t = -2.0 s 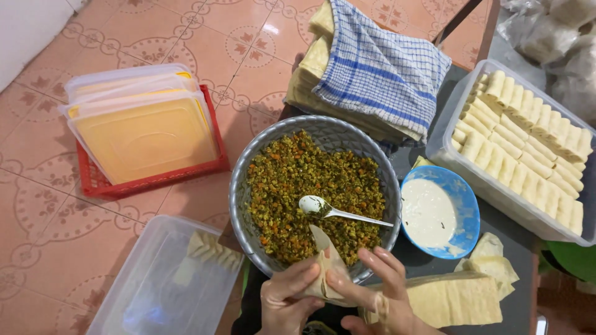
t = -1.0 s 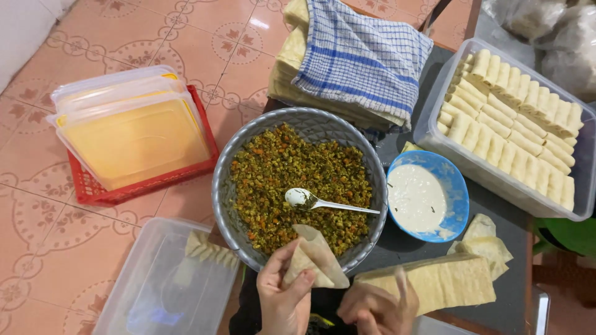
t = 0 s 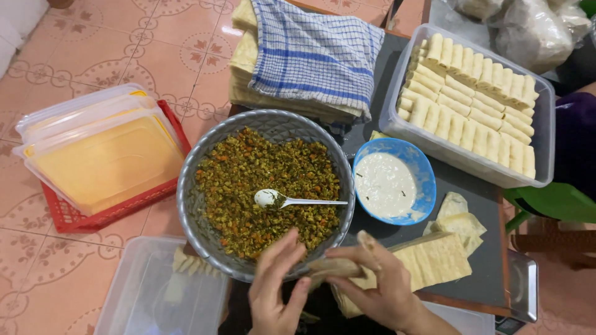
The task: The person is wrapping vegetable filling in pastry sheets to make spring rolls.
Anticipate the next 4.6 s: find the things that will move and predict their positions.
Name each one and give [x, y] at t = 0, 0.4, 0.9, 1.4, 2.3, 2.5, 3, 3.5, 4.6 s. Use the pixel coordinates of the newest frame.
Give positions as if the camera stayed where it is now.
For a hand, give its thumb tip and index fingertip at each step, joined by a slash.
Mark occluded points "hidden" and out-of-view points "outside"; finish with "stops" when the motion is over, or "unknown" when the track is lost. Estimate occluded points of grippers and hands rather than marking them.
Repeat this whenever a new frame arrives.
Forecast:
pastry sheet folded into a triangle: [331, 270] [303, 267] [310, 259] [326, 262] [312, 273] [304, 260] [325, 276] [315, 290] [161, 263]
left hand: [304, 284]/[288, 238] [297, 266]/[304, 260] [303, 279]/[304, 259] unknown
right hand: [327, 284]/[357, 236] [368, 256]/[369, 215] [378, 233]/[381, 192] [345, 287]/[365, 239] [345, 268]/[364, 226] [354, 261]/[374, 220] [349, 252]/[352, 226] [323, 274]/[326, 245] [440, 263]/[441, 248]

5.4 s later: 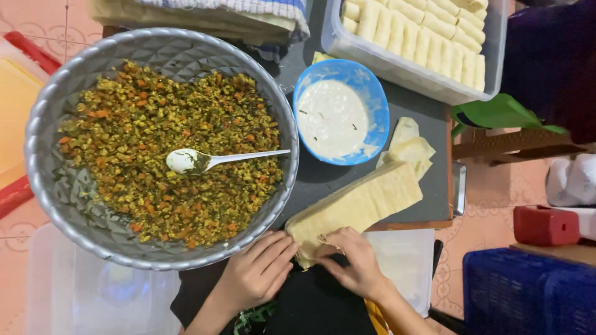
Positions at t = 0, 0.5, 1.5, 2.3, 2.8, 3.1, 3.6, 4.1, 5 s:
white plastic spoon: [214, 160] [214, 160] [214, 160] [214, 160] [214, 160] [214, 160] [210, 149] [187, 153] [217, 196]
thin pastry sheet: [349, 212] [406, 197] [286, 257] [271, 252] [246, 238] [242, 246] [228, 278] [91, 255] [96, 245]
left hand: [288, 266]/[294, 244] [310, 271]/[318, 239] [254, 267]/[257, 239] [224, 259]/[200, 212] [209, 238]/[233, 201] [203, 246]/[227, 216] [198, 319]/[210, 262] [81, 298]/[52, 259] [78, 284]/[61, 244]
right hand: [322, 259]/[327, 237] [465, 207]/[473, 205] [328, 217]/[331, 177] [279, 245]/[276, 185] [277, 288]/[279, 227] [276, 232]/[290, 191] [232, 196]/[209, 155] [204, 158]/[176, 142] [216, 197]/[212, 183]

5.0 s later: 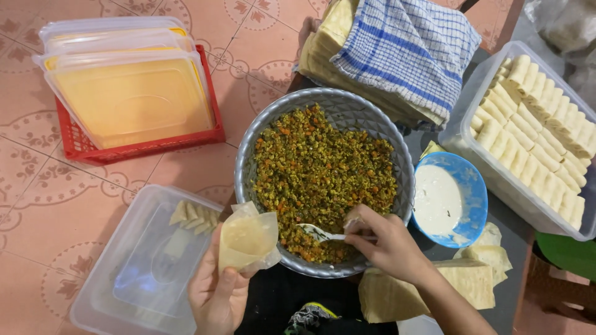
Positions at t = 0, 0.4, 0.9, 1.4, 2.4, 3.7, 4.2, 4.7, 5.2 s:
white plastic spoon: [330, 235] [325, 240] [358, 227] [356, 224] [339, 227] stops
thin pastry sheet: [248, 240] [254, 237] [312, 249] [331, 257] [354, 285] [371, 289] [422, 323] [384, 294] [395, 291]
left hand: [230, 267]/[222, 228] [234, 263]/[226, 224] [298, 260]/[290, 222] [308, 273]/[299, 232] [333, 255]/[328, 227] [331, 288]/[342, 262] outside/[384, 314] [344, 268]/[349, 254] [367, 293]/[364, 252]
right hand: [346, 239]/[349, 227] [345, 242]/[349, 229] [389, 245]/[401, 235] [387, 256]/[401, 228] [361, 307]/[388, 267] [403, 258]/[406, 246] [412, 310]/[395, 233] [386, 280]/[409, 246] [388, 258]/[387, 248]

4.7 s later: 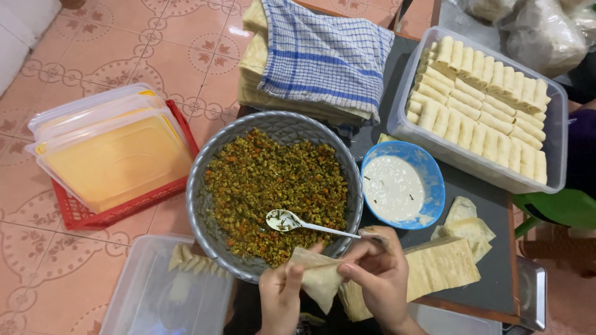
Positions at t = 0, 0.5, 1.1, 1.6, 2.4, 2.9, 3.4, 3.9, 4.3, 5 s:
thin pastry sheet: [319, 277] [318, 271] [302, 266] [284, 326] [145, 266] [165, 259] stops
thin pastry sheet: hidden hidden hidden hidden hidden [399, 270] [423, 275] [424, 280] [583, 286] [379, 307]
left hand: [300, 265]/[309, 252] [323, 284]/[319, 247] [294, 273]/[292, 234] outside/[277, 327] [150, 275]/[151, 263] [317, 333]/[322, 314] [359, 321]/[364, 305] [363, 324]/[373, 304] [372, 318]/[382, 294] [348, 320]/[366, 289]
right hand: [341, 268]/[358, 232] [336, 246]/[323, 236] [311, 286]/[314, 279] outside/[269, 315] [395, 280]/[398, 258] [364, 315]/[368, 290] [381, 325]/[378, 312] [394, 308]/[406, 292] outside [413, 275]/[412, 245]

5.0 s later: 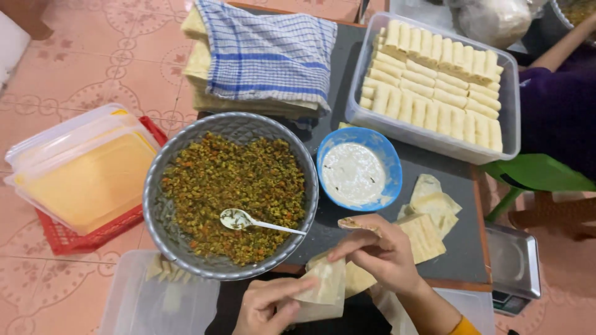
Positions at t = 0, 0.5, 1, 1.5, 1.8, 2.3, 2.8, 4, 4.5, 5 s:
white plastic spoon: [254, 222] [254, 222] [254, 222] [254, 222] [254, 222] [250, 221] [253, 225] [283, 203] [258, 229] [258, 229]
thin pastry sheet: [321, 287] [303, 258] [291, 279] [264, 262] [270, 274] [239, 296] [163, 263] [234, 244] [235, 256] [256, 274]
left hand: [293, 302]/[307, 271] [277, 287]/[273, 253] [253, 286]/[227, 242] [234, 263]/[255, 239] [246, 277]/[259, 264] [201, 316]/[221, 276] [155, 298]/[141, 267] [218, 272]/[209, 244] [242, 280]/[232, 244] [239, 257]/[234, 231]
right hand: [351, 253]/[344, 224] [293, 280]/[291, 215] [296, 268]/[294, 229] [291, 313]/[282, 254] [297, 254]/[307, 228] [257, 230]/[240, 208] [248, 224]/[235, 211] [285, 215]/[285, 205] [244, 290]/[222, 272] [269, 276]/[305, 208]

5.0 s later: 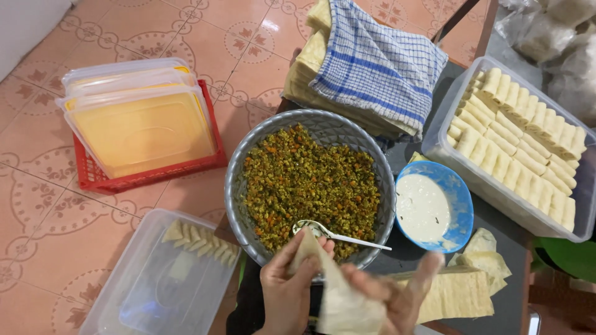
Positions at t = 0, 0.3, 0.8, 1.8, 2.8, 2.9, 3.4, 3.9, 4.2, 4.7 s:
thin pastry sheet: [331, 284] [325, 273] [363, 278] [346, 278] [351, 281] [349, 275] [349, 288] [345, 296] [302, 319] [146, 244]
left hand: [315, 260]/[308, 231] [315, 273]/[322, 236] [339, 308]/[351, 299] [332, 294]/[344, 258] [350, 298]/[333, 245] [345, 289]/[326, 243] [347, 286]/[348, 253] [335, 280]/[330, 242] outside/[300, 314] [143, 255]/[141, 255]
right hand: [372, 298]/[416, 237] [350, 316]/[325, 296] [367, 305]/[407, 293] [396, 278]/[412, 238] [381, 286]/[404, 254] [382, 284]/[407, 249] [370, 276]/[376, 251] [353, 287]/[359, 253] [306, 325]/[304, 305] [327, 301]/[324, 282]

